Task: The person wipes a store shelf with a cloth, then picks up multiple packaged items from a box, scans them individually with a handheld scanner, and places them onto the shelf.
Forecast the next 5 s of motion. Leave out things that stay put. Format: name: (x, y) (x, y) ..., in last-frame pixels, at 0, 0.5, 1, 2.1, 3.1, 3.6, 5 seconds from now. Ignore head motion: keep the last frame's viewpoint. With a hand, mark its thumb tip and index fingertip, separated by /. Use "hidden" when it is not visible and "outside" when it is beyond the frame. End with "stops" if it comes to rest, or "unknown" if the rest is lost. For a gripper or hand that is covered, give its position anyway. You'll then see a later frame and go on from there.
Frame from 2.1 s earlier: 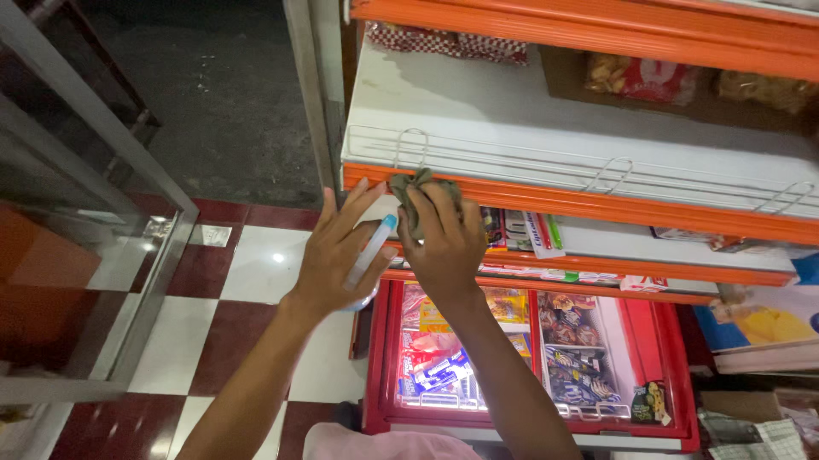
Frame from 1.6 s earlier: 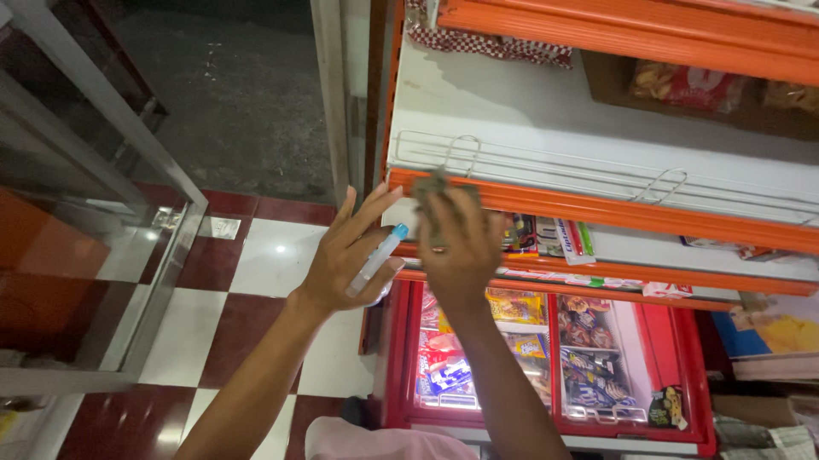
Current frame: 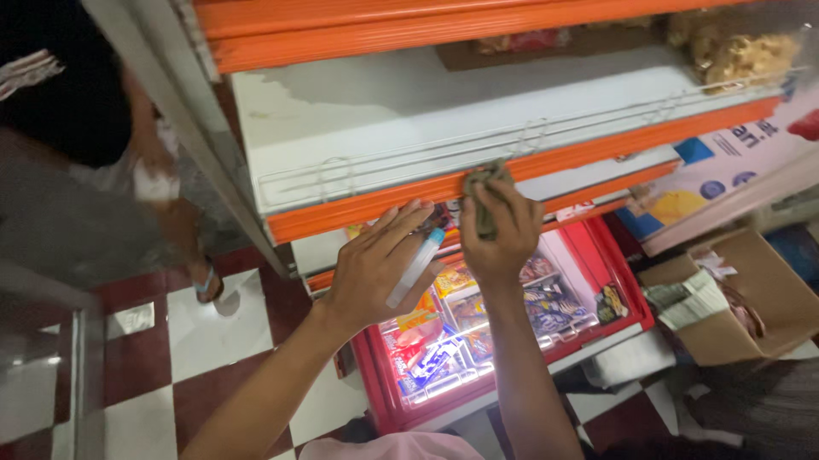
olive green cloth: (486, 192) (514, 174) (527, 163) (653, 134) (672, 144) (718, 141) (723, 115)
blue spray bottle: (416, 270) (464, 233) (491, 220) (551, 197) (596, 202) (625, 195) (628, 184)
left hand: (442, 263)/(428, 222) (485, 227)/(479, 194) (516, 214)/(508, 184) (576, 184)/(564, 166) (632, 172)/(619, 165) (680, 155)/(655, 148) (663, 169)/(644, 163)
right hand: (471, 204)/(479, 192) (504, 181)/(513, 170) (519, 167)/(527, 165) (642, 134)/(649, 131) (660, 139)/(669, 135) (708, 140)/(716, 136) (714, 110)/(721, 111)

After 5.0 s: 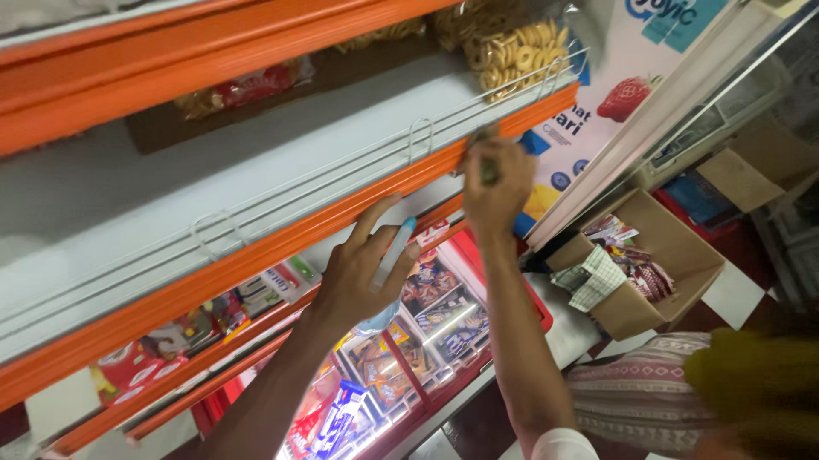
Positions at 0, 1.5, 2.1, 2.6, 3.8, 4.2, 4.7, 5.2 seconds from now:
olive green cloth: (485, 153) (561, 107) (557, 108) (446, 176) (161, 371) (143, 446) (175, 438) (260, 373)
blue spray bottle: (388, 273) (433, 216) (430, 221) (385, 271) outside outside outside outside
left hand: (416, 249)/(404, 240) (464, 190)/(454, 186) (461, 190)/(449, 190) (412, 250)/(402, 228) outside outside outside outside
right hand: (476, 150)/(481, 151) (549, 103)/(556, 103) (544, 107)/(550, 105) (433, 174)/(439, 171) (145, 392)/(131, 377) outside/(121, 453) (166, 448)/(159, 438) (244, 376)/(246, 370)

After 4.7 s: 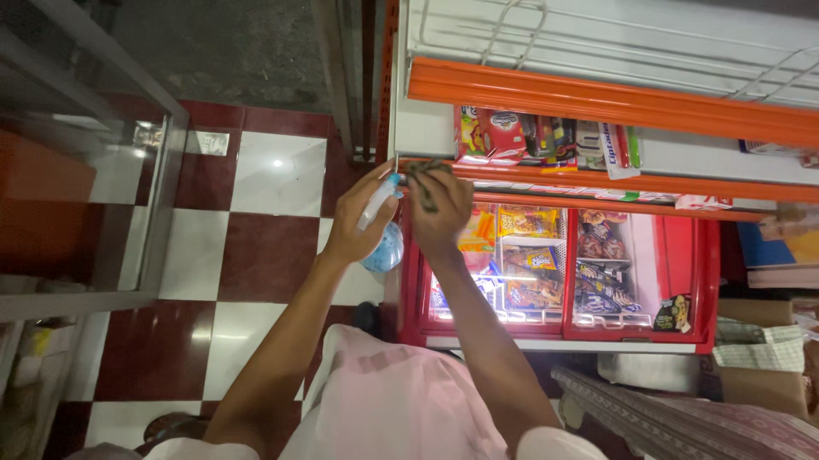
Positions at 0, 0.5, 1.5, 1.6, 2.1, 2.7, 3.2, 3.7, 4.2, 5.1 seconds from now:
olive green cloth: (426, 183) (500, 188) (486, 190) (458, 194) (542, 202) (543, 210) (527, 200) (598, 200) (622, 194) (656, 182)
blue spray bottle: (380, 225) (395, 231) (394, 230) (397, 233) (422, 246) (460, 239) (490, 240) (542, 235) (583, 218) (612, 201)
left hand: (395, 198)/(395, 175) (427, 201)/(418, 195) (411, 206)/(409, 184) (421, 212)/(418, 198) (444, 235)/(433, 221) (477, 233)/(470, 219) (508, 233)/(502, 219) (559, 234)/(557, 214) (600, 218)/(596, 201) (633, 204)/(624, 188)
right hand: (412, 185)/(422, 173) (486, 181)/(494, 178) (477, 186)/(485, 178) (448, 188)/(462, 177) (528, 194)/(533, 189) (527, 209)/(550, 201) (515, 202)/(525, 196) (590, 196)/(600, 194) (607, 186)/(621, 183) (642, 187)/(655, 184)

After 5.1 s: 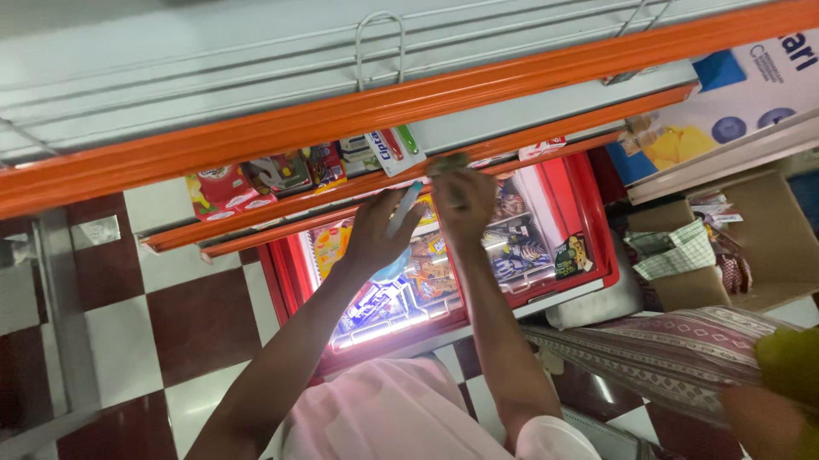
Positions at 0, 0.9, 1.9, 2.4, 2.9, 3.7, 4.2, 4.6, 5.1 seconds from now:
olive green cloth: (449, 172) (510, 149) (539, 130) (567, 120) (619, 89) (698, 65) (675, 74) (686, 81) (625, 134)
blue spray bottle: (402, 215) (428, 212) (486, 170) (509, 154) (540, 132) (561, 123) (567, 126) (564, 128) (529, 159)
left hand: (421, 212)/(412, 196) (446, 211)/(442, 191) (509, 170)/(502, 154) (526, 160)/(528, 132) (561, 137)/(558, 112) (579, 130)/(577, 111) (588, 130)/(577, 113) (585, 134)/(574, 120) (547, 164)/(546, 142)
right hand: (440, 182)/(447, 177) (504, 140)/(501, 143) (529, 129)/(537, 128) (557, 116)/(565, 115) (610, 87)/(615, 86) (685, 61)/(687, 62) (667, 66)/(671, 67) (670, 67)/(669, 71) (622, 129)/(625, 128)

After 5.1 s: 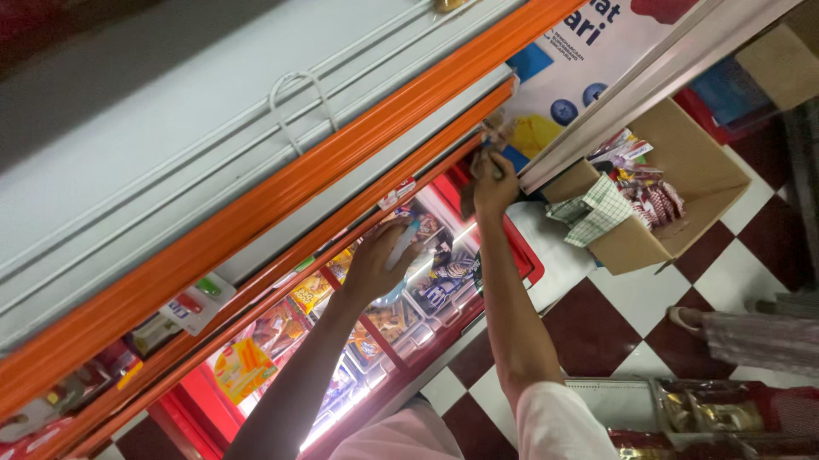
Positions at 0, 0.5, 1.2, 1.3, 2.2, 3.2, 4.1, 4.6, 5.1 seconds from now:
olive green cloth: (488, 161) (454, 185) (374, 278) (362, 290) outside (305, 382) (442, 290) (452, 327) (452, 327)
blue spray bottle: (401, 248) (380, 278) (329, 391) (317, 412) outside outside (411, 324) (420, 357) (420, 357)
left hand: (419, 248)/(410, 223) (401, 257)/(394, 246) (341, 348)/(335, 339) (329, 363)/(317, 352) outside outside (420, 328)/(398, 308) (436, 355)/(430, 360) (572, 303)/(568, 302)
right hand: (483, 158)/(485, 155) (450, 178)/(458, 168) (371, 273)/(388, 243) (358, 291)/(371, 257) outside (321, 366)/(339, 350) (427, 341)/(435, 305) (463, 327)/(464, 305) (604, 282)/(603, 277)

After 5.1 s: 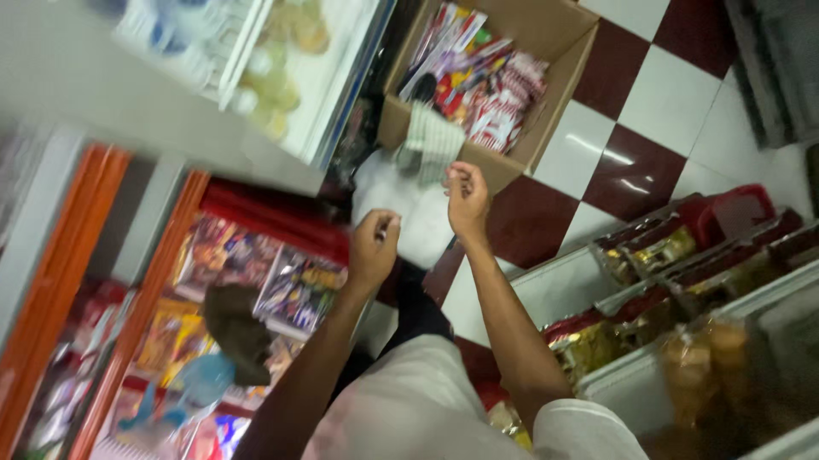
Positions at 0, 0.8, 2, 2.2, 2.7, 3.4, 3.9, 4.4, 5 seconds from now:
bunch of packaged toothbrushes: (442, 49) (461, 82) (458, 77) (458, 77) (476, 56) (438, 123) (404, 157) (399, 166) (390, 198)
black handheld barcode scanner: (421, 92) (421, 92) (421, 92) (421, 92) (421, 92) (421, 92) (449, 128) (462, 123) (449, 154)
left hand: (397, 220)/(396, 218) (437, 129)/(415, 93) (455, 120)/(428, 107) (458, 107)/(426, 93) (483, 81)/(449, 54) (433, 152)/(424, 134) (411, 177)/(399, 156) (408, 186)/(387, 161) (400, 211)/(378, 183)
right hand: (452, 173)/(453, 166) (456, 109)/(488, 101) (462, 97)/(473, 113) (476, 92)/(451, 109) (493, 78)/(461, 78) (454, 140)/(452, 124) (442, 156)/(455, 130) (440, 156)/(447, 141) (427, 180)/(435, 157)

